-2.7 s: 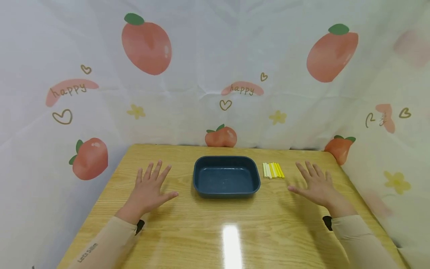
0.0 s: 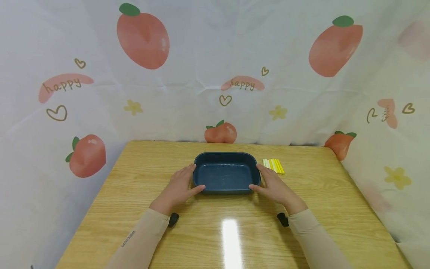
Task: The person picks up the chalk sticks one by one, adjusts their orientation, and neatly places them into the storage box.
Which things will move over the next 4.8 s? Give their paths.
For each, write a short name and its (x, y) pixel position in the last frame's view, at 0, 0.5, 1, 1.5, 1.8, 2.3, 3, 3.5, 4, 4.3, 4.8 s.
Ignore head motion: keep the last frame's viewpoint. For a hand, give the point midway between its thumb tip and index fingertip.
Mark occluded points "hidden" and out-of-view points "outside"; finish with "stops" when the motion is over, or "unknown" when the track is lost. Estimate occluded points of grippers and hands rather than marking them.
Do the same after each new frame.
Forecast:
right hand: (252, 176) (252, 176) (255, 176) (267, 168) (275, 163) (279, 158) (282, 159) (280, 164) (280, 166) stops

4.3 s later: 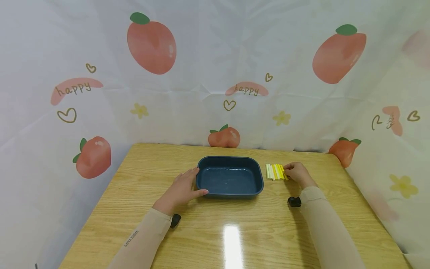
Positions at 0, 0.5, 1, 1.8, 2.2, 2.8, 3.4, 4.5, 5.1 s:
yellow chalk stick: (285, 172) (286, 173) (288, 174) (286, 170) (282, 166) (274, 161) (257, 158) (229, 158) (218, 163)
right hand: (284, 171) (284, 174) (286, 173) (284, 169) (281, 166) (272, 160) (255, 156) (227, 157) (216, 162)

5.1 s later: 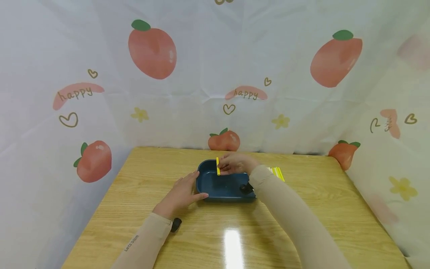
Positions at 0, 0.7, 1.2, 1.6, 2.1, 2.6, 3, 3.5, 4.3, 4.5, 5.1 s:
yellow chalk stick: (218, 166) (213, 174) (210, 177) (209, 178) (214, 180) stops
right hand: (216, 165) (210, 175) (207, 178) (206, 181) (206, 181) (210, 176) (214, 172) (228, 168) (253, 169) (260, 168) (277, 166)

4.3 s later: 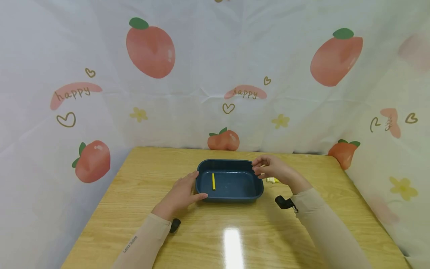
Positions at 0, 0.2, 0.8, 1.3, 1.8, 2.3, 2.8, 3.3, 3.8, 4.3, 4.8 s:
yellow chalk stick: (281, 175) (281, 175) (281, 175) (281, 175) (281, 175) (283, 174) (283, 173) (274, 166) (255, 165) (233, 166) (225, 165)
right hand: (252, 168) (260, 168) (276, 166) (279, 169) (281, 172) (281, 173) (281, 172) (271, 164) (253, 162) (231, 164) (223, 164)

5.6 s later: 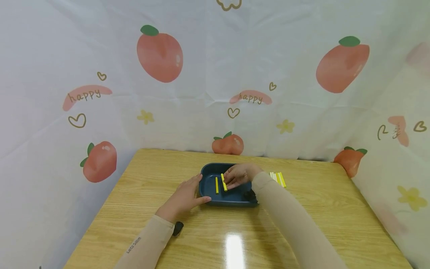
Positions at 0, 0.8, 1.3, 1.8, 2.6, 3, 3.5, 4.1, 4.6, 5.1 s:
right hand: (222, 182) (219, 184) (219, 186) (224, 180) (237, 171) (249, 171) (267, 173) (280, 173) (283, 176) (283, 177)

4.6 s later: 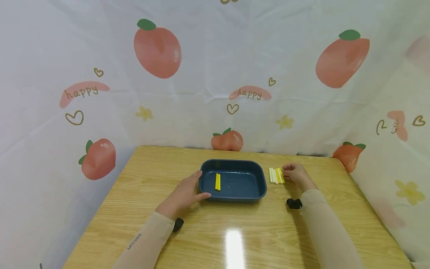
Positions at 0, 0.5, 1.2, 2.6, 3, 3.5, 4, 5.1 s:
yellow chalk stick: (282, 176) (282, 175) (285, 178) (262, 165) (251, 165) (237, 164) (230, 168) (222, 179)
right hand: (282, 172) (283, 173) (284, 178) (260, 163) (249, 165) (235, 164) (228, 168) (220, 183)

